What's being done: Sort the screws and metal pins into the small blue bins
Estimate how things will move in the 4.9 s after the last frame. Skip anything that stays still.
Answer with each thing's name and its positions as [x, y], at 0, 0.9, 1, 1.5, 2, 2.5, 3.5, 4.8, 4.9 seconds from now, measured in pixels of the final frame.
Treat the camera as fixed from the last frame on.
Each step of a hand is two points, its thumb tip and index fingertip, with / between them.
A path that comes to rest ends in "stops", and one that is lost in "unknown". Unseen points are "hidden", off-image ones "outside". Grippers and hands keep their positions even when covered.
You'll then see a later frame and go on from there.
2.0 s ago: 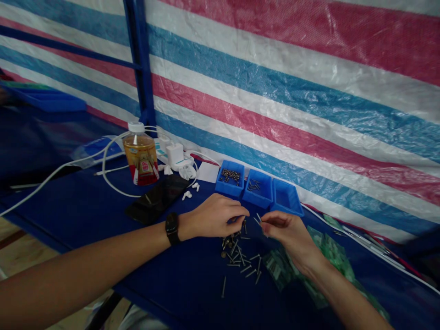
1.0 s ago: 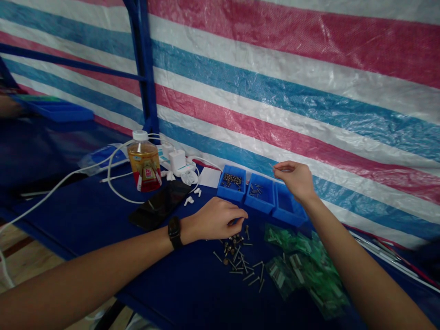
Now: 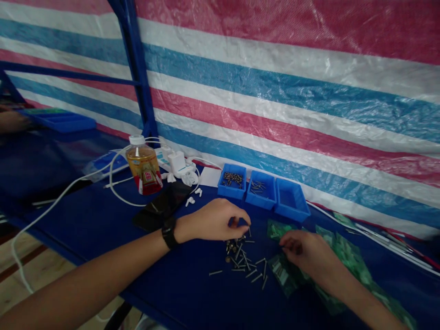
silver metal pin: hidden [222, 267] [222, 266] [240, 252] [259, 237] [255, 239] [246, 214] hidden hidden
silver metal pin: hidden hidden hidden [247, 249] [260, 229] [256, 229] [263, 184] hidden hidden
left hand: [244, 234]/[249, 232] [213, 270]/[220, 270] [215, 269]/[222, 269] [229, 244]/[232, 243] [261, 239]/[256, 236] [260, 242]/[252, 238] [254, 219]/[245, 218] [246, 205]/[238, 208] [246, 205]/[238, 208]
right hand: [288, 251]/[279, 247] [261, 258]/[248, 256] [254, 263]/[242, 256] [255, 253]/[244, 251] [260, 228]/[263, 225] [255, 233]/[259, 231] [260, 182]/[262, 179] [268, 276]/[256, 268] [267, 267]/[258, 267]

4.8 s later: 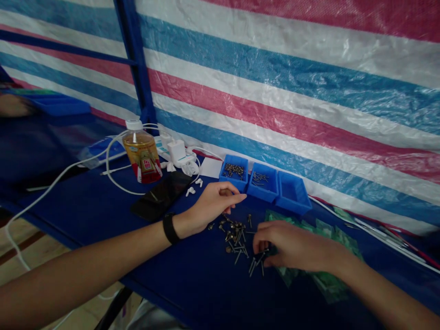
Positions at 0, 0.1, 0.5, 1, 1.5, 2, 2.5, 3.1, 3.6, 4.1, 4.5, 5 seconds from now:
silver metal pin: hidden hidden hidden hidden hidden [256, 230] [266, 182] hidden hidden hidden hidden hidden
small bunch of metal pins: hidden hidden hidden hidden hidden hidden hidden hidden [253, 260] [253, 260] [253, 260] [252, 250]
left hand: [249, 197]/[239, 200] [249, 197]/[240, 200] [248, 215]/[245, 218] [247, 212]/[243, 215] [235, 206]/[234, 211] [237, 206]/[235, 210] [238, 206]/[235, 210] [236, 199]/[234, 203] [237, 199]/[234, 203] [237, 200]/[235, 204] [235, 195]/[232, 200] [237, 199]/[233, 204]
right hand: [268, 267]/[256, 259] [267, 258]/[258, 258] [264, 240]/[255, 238] [267, 163]/[266, 160] [251, 237]/[243, 224] [263, 238]/[254, 228] [278, 162]/[279, 159] [243, 238]/[243, 231] [252, 237]/[248, 236] [271, 163]/[271, 163] [262, 188]/[260, 184] [259, 253]/[250, 253]

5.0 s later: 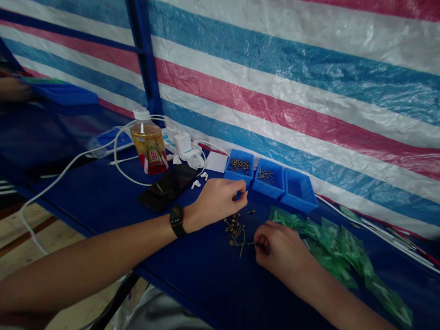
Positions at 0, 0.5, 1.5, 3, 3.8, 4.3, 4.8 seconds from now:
small bunch of metal pins: [257, 244] [272, 201] hidden hidden hidden hidden hidden
left hand: [243, 194]/[240, 198] [243, 194]/[240, 199] [235, 194]/[234, 206] [234, 199]/[234, 208] [236, 203]/[237, 213] outside/[285, 302] outside/[315, 286]
right hand: [264, 247]/[255, 247] [272, 200]/[267, 198] [246, 246]/[234, 237] [281, 162]/[283, 159] [279, 158]/[281, 157] [277, 165]/[277, 164] [278, 167]/[277, 165]

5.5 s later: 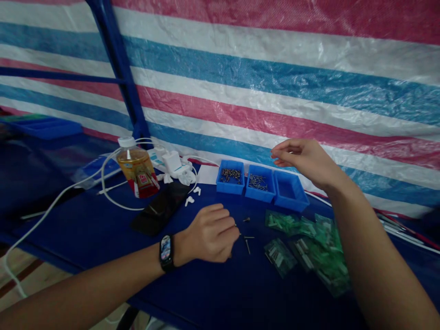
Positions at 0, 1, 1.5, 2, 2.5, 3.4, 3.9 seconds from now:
black smartphone: [161, 209] [161, 209] [161, 209] [161, 209] [161, 209] [168, 198] [167, 189]
pair of metal pins: [248, 243] [266, 180] hidden hidden hidden hidden hidden
left hand: [231, 231]/[223, 246] [229, 215]/[230, 228] [229, 217]/[228, 231] [223, 206]/[225, 215] [224, 207]/[227, 216] [179, 203]/[168, 186] [179, 198]/[163, 178]
right hand: [272, 153]/[271, 154] [268, 187]/[265, 184] [275, 164]/[274, 165] [278, 259]/[272, 262] [277, 186]/[274, 187] [297, 233]/[294, 232] [296, 230]/[295, 232]

